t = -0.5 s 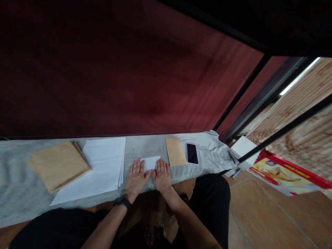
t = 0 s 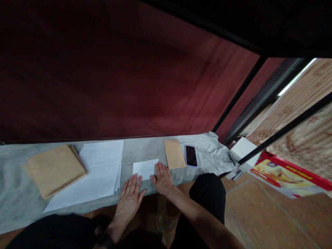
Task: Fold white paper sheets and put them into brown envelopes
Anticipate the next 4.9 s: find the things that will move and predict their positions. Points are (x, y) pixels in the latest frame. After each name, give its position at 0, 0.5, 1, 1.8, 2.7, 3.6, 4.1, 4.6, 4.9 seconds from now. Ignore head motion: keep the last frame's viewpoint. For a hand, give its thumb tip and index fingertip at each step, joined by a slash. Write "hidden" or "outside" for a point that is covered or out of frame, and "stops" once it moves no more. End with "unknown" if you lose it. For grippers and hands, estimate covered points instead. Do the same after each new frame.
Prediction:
left hand: (144, 191)/(141, 177) (145, 192)/(143, 178) (147, 173)/(144, 164) (143, 175)/(142, 165) (146, 177)/(141, 168) (144, 183)/(135, 173) (147, 177)/(140, 167) (146, 176)/(144, 166) (146, 176)/(146, 167)
right hand: (151, 176)/(156, 165) (152, 180)/(152, 169) (151, 172)/(154, 165) (146, 174)/(148, 163) (148, 174)/(151, 163) (154, 177)/(158, 164) (154, 178)/(158, 165) (151, 181)/(149, 171) (153, 179)/(151, 169)

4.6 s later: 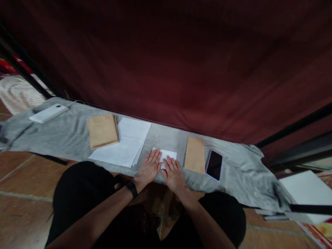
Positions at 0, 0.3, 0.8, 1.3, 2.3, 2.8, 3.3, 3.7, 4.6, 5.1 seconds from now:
brown envelope: (103, 130) (103, 130) (103, 130) (103, 130) (103, 130) (103, 130) (104, 131) (151, 146) (162, 149) (160, 157)
left hand: (160, 163)/(161, 154) (160, 164)/(163, 155) (158, 161)/(157, 152) (154, 154)/(154, 151) (139, 147)/(138, 143) unknown
right hand: (164, 170)/(164, 160) (165, 169)/(167, 159) (169, 166)/(170, 157) (170, 166)/(171, 157) (161, 171)/(161, 160) (162, 170)/(161, 160) (161, 170)/(160, 160) (168, 157)/(165, 153) (174, 155)/(172, 155) (175, 158)/(171, 157)

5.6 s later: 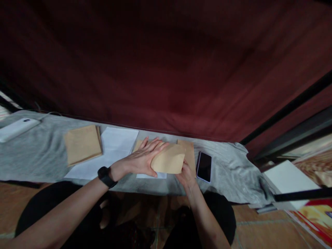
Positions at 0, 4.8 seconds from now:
folded white paper sheet: (152, 175) (153, 168)
brown envelope: (160, 157) (112, 172)
left hand: (157, 174)/(166, 144) (113, 181)/(121, 159)
right hand: (174, 160)/(170, 158) (160, 173)/(167, 166)

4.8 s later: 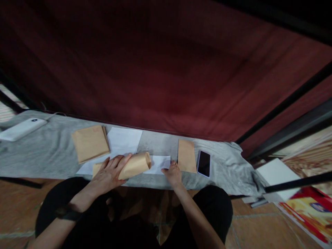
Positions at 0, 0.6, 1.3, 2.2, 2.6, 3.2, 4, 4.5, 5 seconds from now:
folded white paper sheet: (157, 165) (170, 155) (161, 163) (165, 165) (164, 164) (167, 165) hidden hidden hidden
brown envelope: (123, 167) (126, 168) (128, 168) (146, 168) (145, 168) (148, 166) (158, 156) stops
left hand: (123, 177)/(130, 156) (123, 178)/(129, 156) (128, 176)/(134, 155) (144, 179)/(150, 158) (144, 178)/(150, 158) (145, 176)/(153, 157) (162, 169)/(159, 167) (154, 166)/(151, 158) unknown
right hand: (164, 170)/(170, 164) (179, 160)/(177, 161) (173, 165)/(172, 168) (163, 170)/(161, 173) (164, 170)/(163, 169) (167, 168)/(170, 162) (168, 169)/(168, 167) (167, 170)/(165, 162) (162, 172)/(159, 166)

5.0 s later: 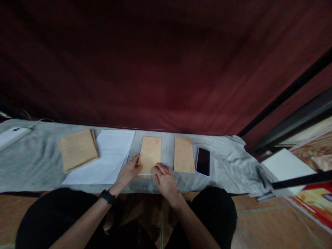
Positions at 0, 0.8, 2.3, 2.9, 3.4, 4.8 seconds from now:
right hand: (156, 175)/(153, 169) (155, 176)/(152, 169) (161, 174)/(156, 171) (161, 173)/(156, 170) (155, 154)/(154, 146) (141, 161)/(140, 154)

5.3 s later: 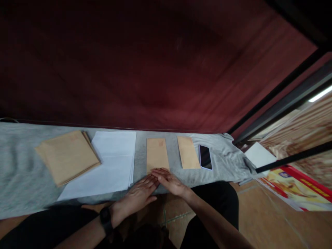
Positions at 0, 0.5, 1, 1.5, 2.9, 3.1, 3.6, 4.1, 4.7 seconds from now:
brown envelope: (158, 157) (158, 157) (158, 156) (158, 156) (158, 156) (157, 156) (157, 156) (158, 156) (170, 150)
left hand: (155, 197)/(160, 182) (151, 181)/(157, 176) (150, 177)/(153, 177) (148, 181)/(156, 175) (152, 186)/(154, 175) (152, 185)/(151, 175) (148, 179)/(153, 173) (152, 172)/(150, 162) (156, 165)/(155, 160)
right hand: (158, 177)/(151, 173) (167, 179)/(162, 175) (167, 173)/(164, 173) (154, 186)/(154, 174) (165, 183)/(164, 172) (165, 182)/(165, 170) (156, 185)/(158, 172) (155, 183)/(158, 171) (171, 165)/(168, 171)

